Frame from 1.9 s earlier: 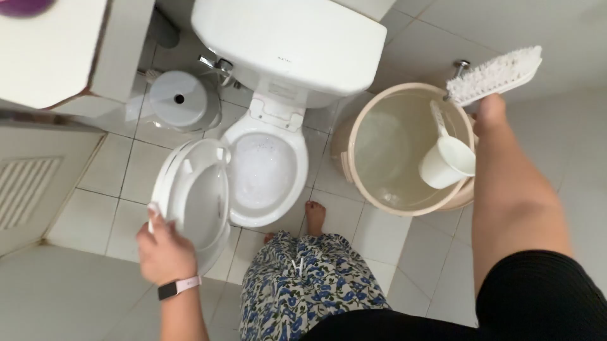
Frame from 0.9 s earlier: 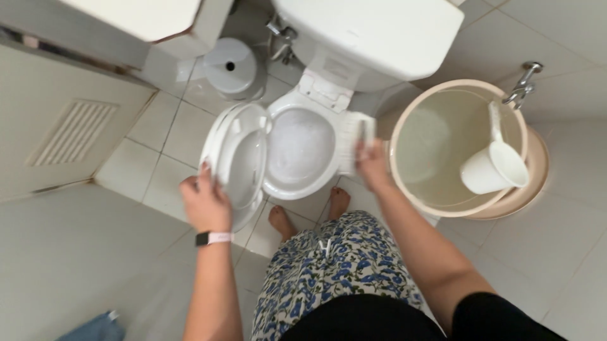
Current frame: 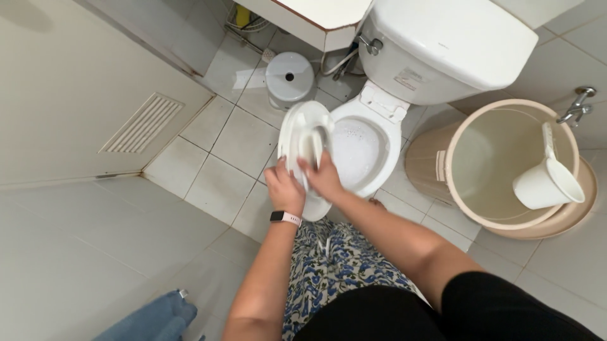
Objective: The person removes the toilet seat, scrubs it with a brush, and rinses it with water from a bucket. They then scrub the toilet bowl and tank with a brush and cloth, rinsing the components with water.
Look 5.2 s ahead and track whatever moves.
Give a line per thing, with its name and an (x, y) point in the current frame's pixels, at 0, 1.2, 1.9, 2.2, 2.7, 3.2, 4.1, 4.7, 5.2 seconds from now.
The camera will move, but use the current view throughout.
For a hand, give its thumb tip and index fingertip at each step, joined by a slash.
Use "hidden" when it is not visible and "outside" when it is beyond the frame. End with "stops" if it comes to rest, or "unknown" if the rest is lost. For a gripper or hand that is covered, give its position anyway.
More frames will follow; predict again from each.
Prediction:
white toilet seat with lid: (305, 156) (412, 131) (457, 96) (450, 99) (450, 93) (443, 80) (443, 69) (450, 63) (458, 66)
white scrub brush: (311, 147) (511, 131) (535, 106) (500, 132) (440, 175) (460, 167) (488, 135) (496, 129) (449, 162)
left hand: (292, 174)/(285, 157) (368, 199)/(344, 162) (412, 177)/(385, 142) (404, 174)/(382, 140) (398, 163)/(380, 134) (390, 157)/(369, 135) (386, 145)/(364, 121) (390, 146)/(365, 111) (396, 146)/(370, 113)
right hand: (302, 157)/(318, 144) (508, 133)/(513, 131) (521, 123)/(542, 110) (489, 149)/(511, 123) (444, 194)/(454, 177) (455, 188)/(466, 173) (498, 150)/(494, 136) (516, 127)/(498, 121) (476, 157)/(456, 156)

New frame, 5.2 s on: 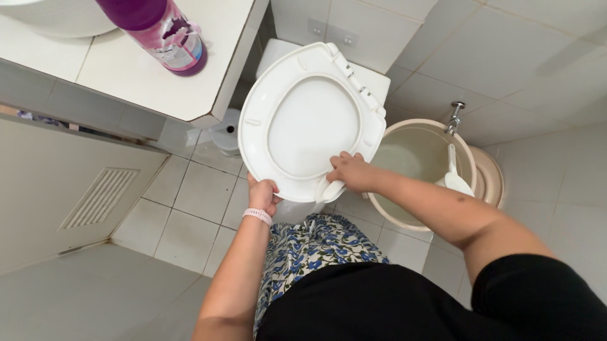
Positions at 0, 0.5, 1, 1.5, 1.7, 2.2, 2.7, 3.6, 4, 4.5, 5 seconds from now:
white toilet seat with lid: (312, 123) (312, 123) (303, 113) (292, 103) (293, 106) (289, 108) (282, 109) (287, 109) (282, 113) (311, 118) (312, 119)
white scrub brush: (331, 189) (380, 89) (361, 83) (351, 94) (329, 51) (327, 55) (316, 55) (353, 94) (295, 42) (267, 91) (258, 102)
left hand: (276, 189)/(260, 165) (274, 189)/(259, 168) (267, 149)/(225, 139) (249, 134)/(214, 114) (249, 134)/(218, 110) (252, 139)/(231, 111) (246, 138)/(224, 116) (247, 139)/(228, 113) (247, 141)/(231, 116) (275, 158)/(249, 139) (271, 150)/(245, 150)
right hand: (349, 183)/(335, 184) (379, 94)/(391, 91) (352, 95)/(377, 85) (342, 108)/(362, 97) (320, 69)/(341, 55) (317, 71)/(336, 57) (304, 69)/(328, 60) (342, 106)/(367, 99) (291, 58)/(305, 49) (264, 100)/(274, 83) (263, 105)/(271, 89)

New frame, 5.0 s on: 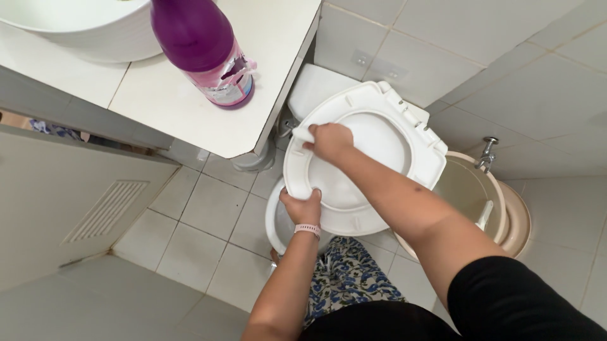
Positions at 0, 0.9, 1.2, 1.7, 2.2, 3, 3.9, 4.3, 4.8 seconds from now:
white toilet seat with lid: (362, 158) (364, 158) (363, 155) (360, 159) (362, 156) (363, 155) (346, 119) (339, 120) (336, 122)
white scrub brush: (303, 135) (343, 104) (298, 176) (316, 131) (307, 168) (317, 190) (402, 121) (406, 116) (406, 126)
left hand: (317, 187)/(288, 184) (322, 186)/(289, 182) (321, 187)/(290, 181) (321, 187)/(287, 181) (320, 186)/(286, 180) (292, 182)/(294, 180) (302, 125)/(276, 105) (379, 156)/(373, 121) (377, 150)/(378, 107)
right hand: (309, 139)/(317, 122) (328, 120)/(346, 106) (302, 184)/(310, 169) (331, 134)/(325, 122) (316, 174)/(320, 164) (328, 202)/(331, 191) (408, 114)/(409, 126) (414, 106)/(410, 117) (400, 136)/(419, 121)

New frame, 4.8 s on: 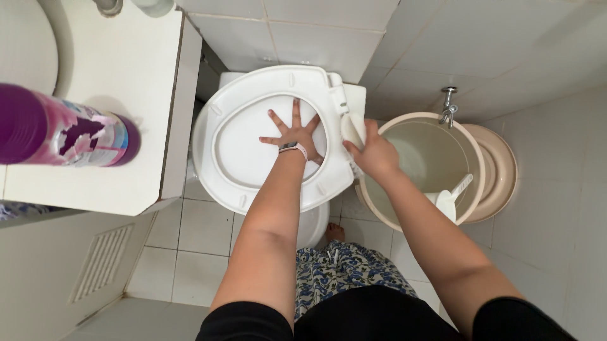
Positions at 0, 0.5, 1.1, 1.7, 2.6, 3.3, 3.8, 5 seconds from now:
white toilet seat with lid: (273, 139) (271, 148) (269, 150) (269, 146) (267, 149) (269, 152) (266, 145) (265, 147)
white scrub brush: (351, 132) (355, 140) (356, 146) (345, 123) (337, 98) (358, 148) (358, 166) (344, 156)
left hand: (321, 165)/(318, 113) (323, 157)/(319, 115) (328, 139)/(322, 108) (328, 139)/(321, 108) (330, 135)/(318, 108) stops
right hand: (345, 144)/(365, 123) (349, 156)/(368, 138) (345, 155)/(367, 146) (337, 135)/(359, 125) (331, 112)/(354, 100) (351, 163)/(365, 146) (356, 183)/(368, 169) (356, 160)/(346, 159)

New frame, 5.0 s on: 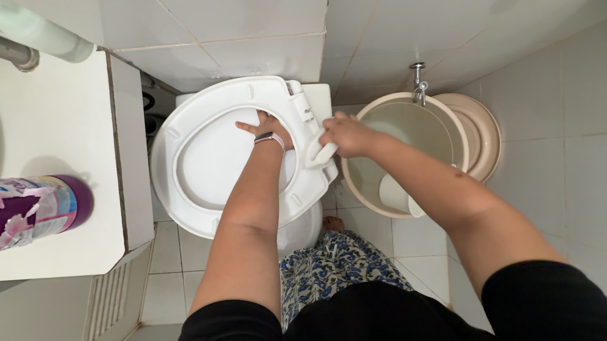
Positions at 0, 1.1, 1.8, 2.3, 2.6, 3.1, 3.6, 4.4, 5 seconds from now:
white toilet seat with lid: (239, 157) (238, 156) (240, 159) (239, 153) (239, 144) (244, 141) (239, 149) (246, 150) (246, 148)
white scrub brush: (321, 152) (317, 154) (307, 128) (314, 114) (317, 116) (321, 158) (309, 124) (307, 107) (313, 111)
left hand: (305, 133)/(284, 104) (306, 133)/(283, 103) (303, 133)/(287, 104) (292, 192)/(289, 200) (305, 192)/(303, 205) (277, 213)/(240, 212) (230, 228)/(195, 207) (216, 188)/(181, 165) (213, 187)/(183, 164)
right hand: (333, 153)/(323, 155) (336, 164)/(327, 150) (304, 144)/(320, 121) (309, 136)/(331, 118) (308, 135)/(332, 121) (315, 175)/(336, 158) (306, 144)/(323, 120) (306, 126)/(316, 89) (306, 126)/(324, 94)

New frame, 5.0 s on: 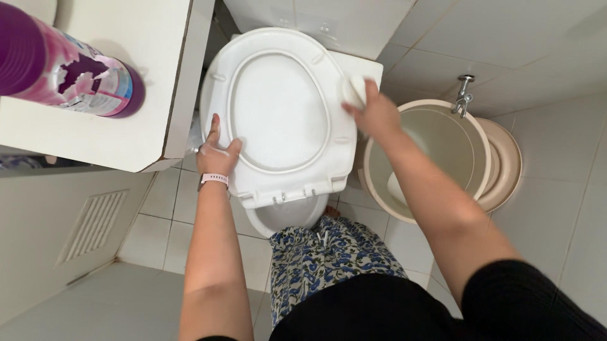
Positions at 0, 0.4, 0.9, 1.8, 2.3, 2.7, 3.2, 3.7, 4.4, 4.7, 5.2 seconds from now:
white toilet seat with lid: (279, 115) (279, 118) (281, 113) (275, 125) (266, 138) (274, 142) (302, 124) (286, 121) (286, 124) (283, 119) (275, 118)
white scrub brush: (354, 92) (358, 158) (340, 47) (329, 61) (312, 73) (308, 74) (208, 126) (201, 93) (255, 57) (212, 161) (367, 186)
left hand: (239, 145)/(214, 116) (237, 144)/(213, 117) (240, 138)/(213, 110) (240, 157)/(211, 126) (242, 179)/(203, 156) (235, 178)/(208, 176) (272, 189)/(284, 179) (275, 192)/(283, 180) (270, 189)/(264, 172) (263, 182)/(260, 167) (257, 170)/(262, 160)
right hand: (343, 105)/(368, 78) (350, 172)/(372, 144) (332, 67)/(354, 36) (320, 79)/(345, 58) (300, 91)/(331, 64) (297, 91)/(322, 65) (214, 141)/(212, 108) (211, 105)/(212, 73) (246, 78)/(268, 47) (217, 179)/(211, 149) (374, 183)/(380, 179)

